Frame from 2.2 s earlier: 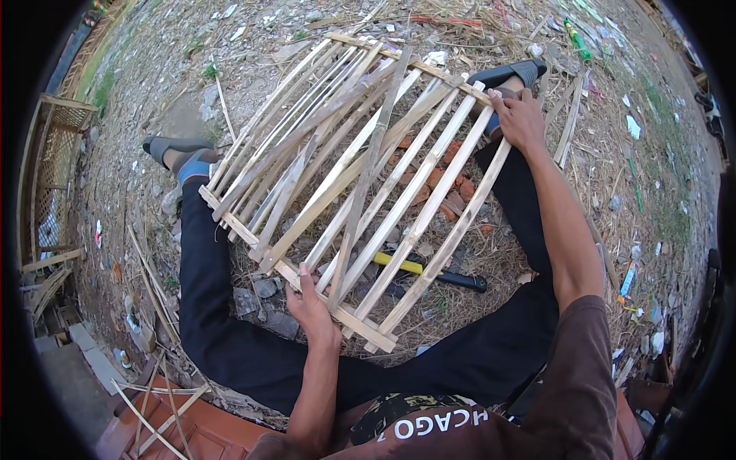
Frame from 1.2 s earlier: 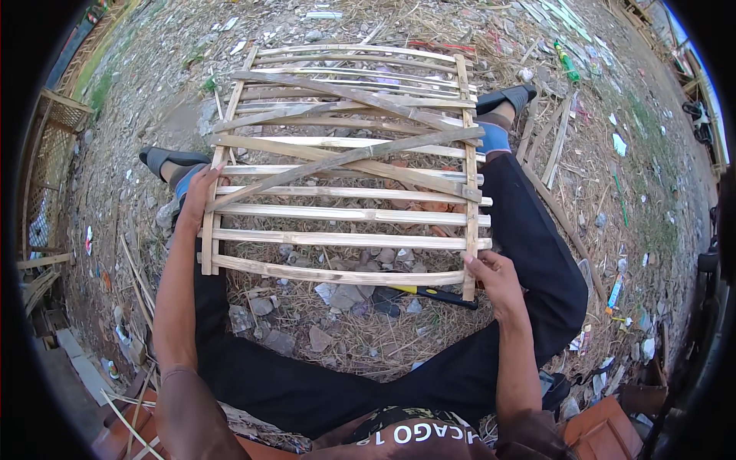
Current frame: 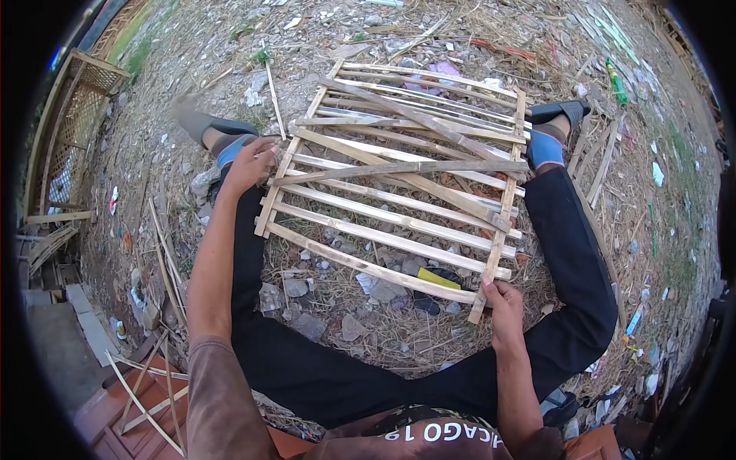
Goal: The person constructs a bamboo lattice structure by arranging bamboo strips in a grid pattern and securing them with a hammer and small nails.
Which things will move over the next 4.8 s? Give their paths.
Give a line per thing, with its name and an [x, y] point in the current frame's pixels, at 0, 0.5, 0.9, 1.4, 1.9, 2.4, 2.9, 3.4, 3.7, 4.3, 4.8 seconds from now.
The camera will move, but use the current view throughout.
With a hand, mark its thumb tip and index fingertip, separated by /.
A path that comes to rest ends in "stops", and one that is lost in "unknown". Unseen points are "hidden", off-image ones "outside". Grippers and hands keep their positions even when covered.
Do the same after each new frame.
bamboo lattice panel: [398, 178] [398, 177] [392, 179] [390, 180] [392, 177] [385, 176] [385, 176] [387, 173] [386, 174] [403, 146] [397, 151]
grey stone: hidden hidden [234, 141] [188, 231] [188, 250] stops
left hand: [271, 150]/[272, 143] [262, 168]/[253, 151] [234, 145]/[226, 131] [187, 231]/[180, 219] [263, 217]/[249, 214] [379, 258]/[366, 257] [364, 250]/[358, 245] [357, 251]/[353, 237] [361, 252]/[354, 236] [326, 213]/[327, 198] [273, 167]/[285, 155]
right hand: [483, 277]/[475, 286] [478, 276]/[469, 285] [476, 278]/[469, 286] [475, 278]/[468, 283] [471, 278]/[468, 280] [469, 283]/[467, 278] [518, 244]/[505, 245] [488, 186]/[486, 181] [487, 193]/[489, 179] [486, 197]/[496, 180] [416, 236]/[429, 224]

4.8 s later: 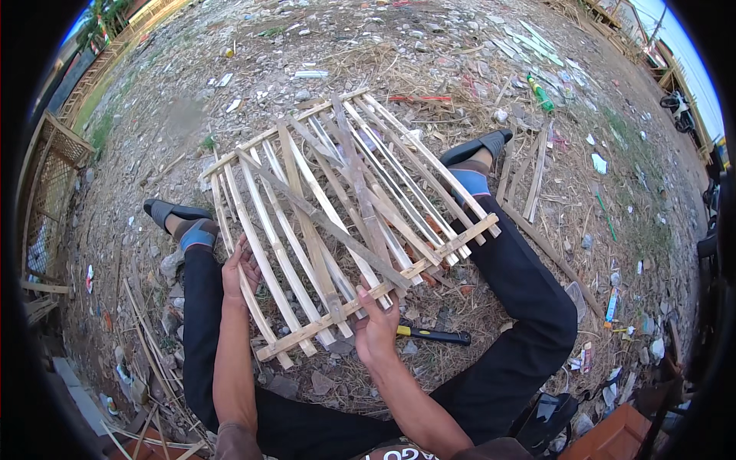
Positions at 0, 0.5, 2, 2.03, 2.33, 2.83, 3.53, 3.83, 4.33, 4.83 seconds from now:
bamboo lattice panel: [336, 219] [330, 233] [316, 234] stops
claw hammer with yellow and black handle: [411, 331] [411, 331] [411, 331] [411, 331] [405, 334] [435, 315] [455, 245] [464, 263] stops
left hand: [234, 246]/[243, 234] [226, 240]/[237, 236] [300, 340]/[308, 309] [301, 339]/[309, 310] [301, 340]/[310, 311] [302, 347]/[311, 316] [324, 320]/[312, 307] [339, 293]/[325, 293] [325, 291]/[317, 289] [323, 291]/[314, 286]
right hand: [360, 290]/[373, 277] [329, 304]/[347, 293] [415, 317]/[419, 301] [419, 320]/[424, 302] [412, 344]/[411, 327] [449, 328]/[451, 314] [435, 270]/[441, 259] [352, 280]/[363, 282] [337, 283]/[351, 286] [338, 284]/[349, 287]

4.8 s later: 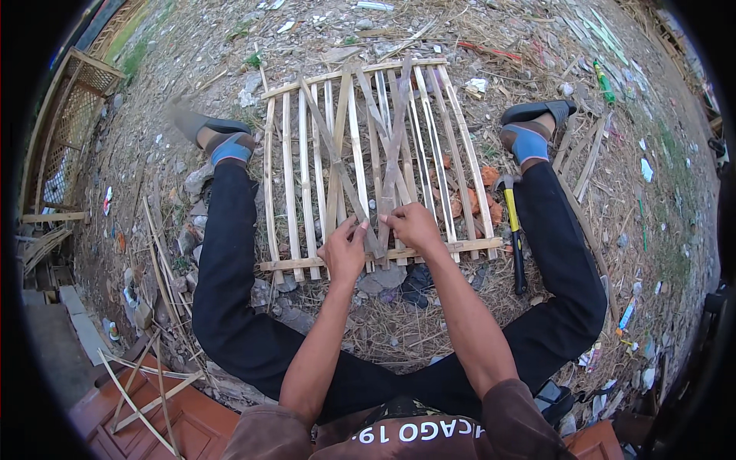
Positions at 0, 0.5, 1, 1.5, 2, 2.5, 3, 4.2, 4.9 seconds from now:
left hand: [363, 223]/[353, 216] [370, 226]/[350, 213] [376, 246]/[353, 223] [379, 251]/[358, 226] [379, 251]/[358, 230] [380, 250]/[361, 235] [379, 249]/[366, 239] [381, 251]/[365, 234] [379, 249]/[362, 231]
right hand: [381, 218]/[391, 224] [382, 218]/[390, 224] [382, 219]/[390, 226] [382, 216]/[390, 225] [381, 214]/[390, 222] [383, 215]/[389, 222] [384, 215]/[388, 225] [386, 217]/[390, 229] [484, 248]/[479, 238]

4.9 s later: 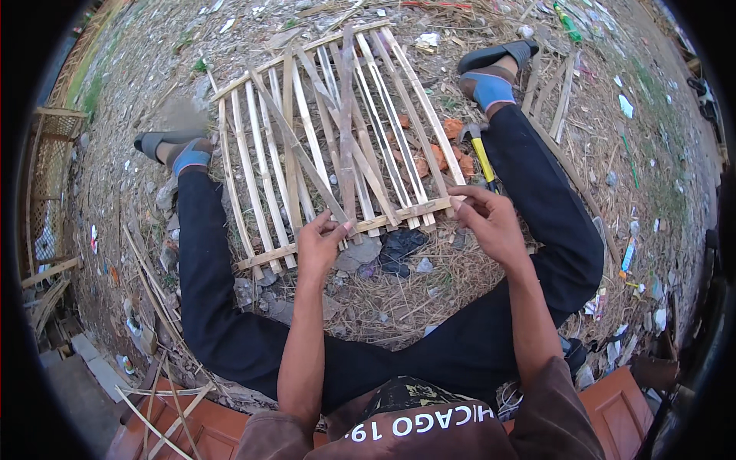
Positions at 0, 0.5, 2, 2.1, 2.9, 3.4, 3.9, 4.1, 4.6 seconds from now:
left hand: [349, 225]/[331, 210] [345, 220]/[324, 210] [212, 225]/[180, 213] [214, 215]/[180, 205] [188, 223]/[162, 224] [188, 229]/[163, 232] [188, 232]/[163, 234] [195, 231]/[168, 232] [255, 229]/[242, 216]
right hand: [455, 204]/[449, 194] [595, 216]/[590, 206] [519, 152]/[542, 139] [525, 153]/[546, 145] [597, 244]/[594, 238] [588, 241]/[588, 239] [582, 241]/[584, 240] [584, 242]/[590, 240] [571, 198]/[576, 192]

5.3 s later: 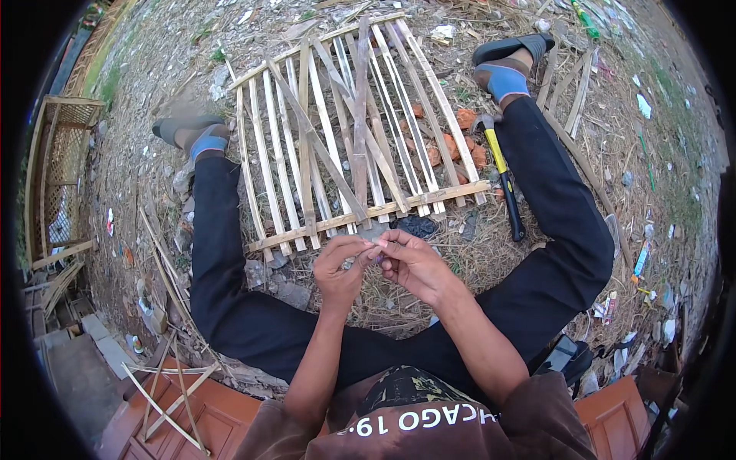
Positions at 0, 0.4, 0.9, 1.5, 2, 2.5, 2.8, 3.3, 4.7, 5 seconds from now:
claw hammer with yellow and black handle: [501, 168] [501, 168] [501, 168] [500, 166] [511, 161] [426, 229] [420, 242] [417, 242] [443, 229] [443, 231]
small nail: [376, 244] [345, 209] [351, 212] [346, 204] [356, 205] [357, 207] [365, 207] [361, 211] [361, 199] [359, 201]
left hand: [373, 252]/[367, 242] [344, 212]/[339, 208] [348, 214]/[344, 211] [345, 206]/[341, 202] [355, 209]/[350, 203] [357, 212]/[350, 202] [362, 211]/[357, 205] [358, 214]/[356, 207] [358, 205]/[350, 194] [358, 206]/[350, 195]
right hand: [382, 241]/[381, 240] [423, 218]/[418, 221] [420, 219]/[413, 225] [503, 201]/[515, 195] [505, 190]/[515, 195] [436, 257]/[442, 253] [429, 266]/[435, 262] [426, 268]/[431, 265] [432, 265]/[443, 266] [432, 269]/[443, 268]

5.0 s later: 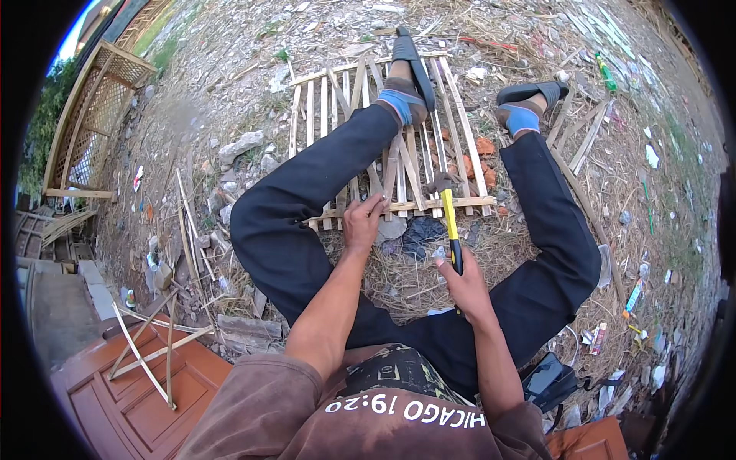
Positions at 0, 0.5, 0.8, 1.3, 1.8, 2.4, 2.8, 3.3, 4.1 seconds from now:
claw hammer with yellow and black handle: [452, 230] [442, 231] [433, 227] [428, 233] [423, 232] [418, 235] [433, 229] [430, 231] [417, 224]
right hand: [438, 261]/[447, 265] [430, 264]/[441, 263] [423, 255]/[435, 252] [430, 257]/[433, 257] [425, 255]/[430, 253] [419, 261]/[425, 254] [427, 259]/[434, 253] [426, 260]/[436, 260] [420, 247]/[426, 247]

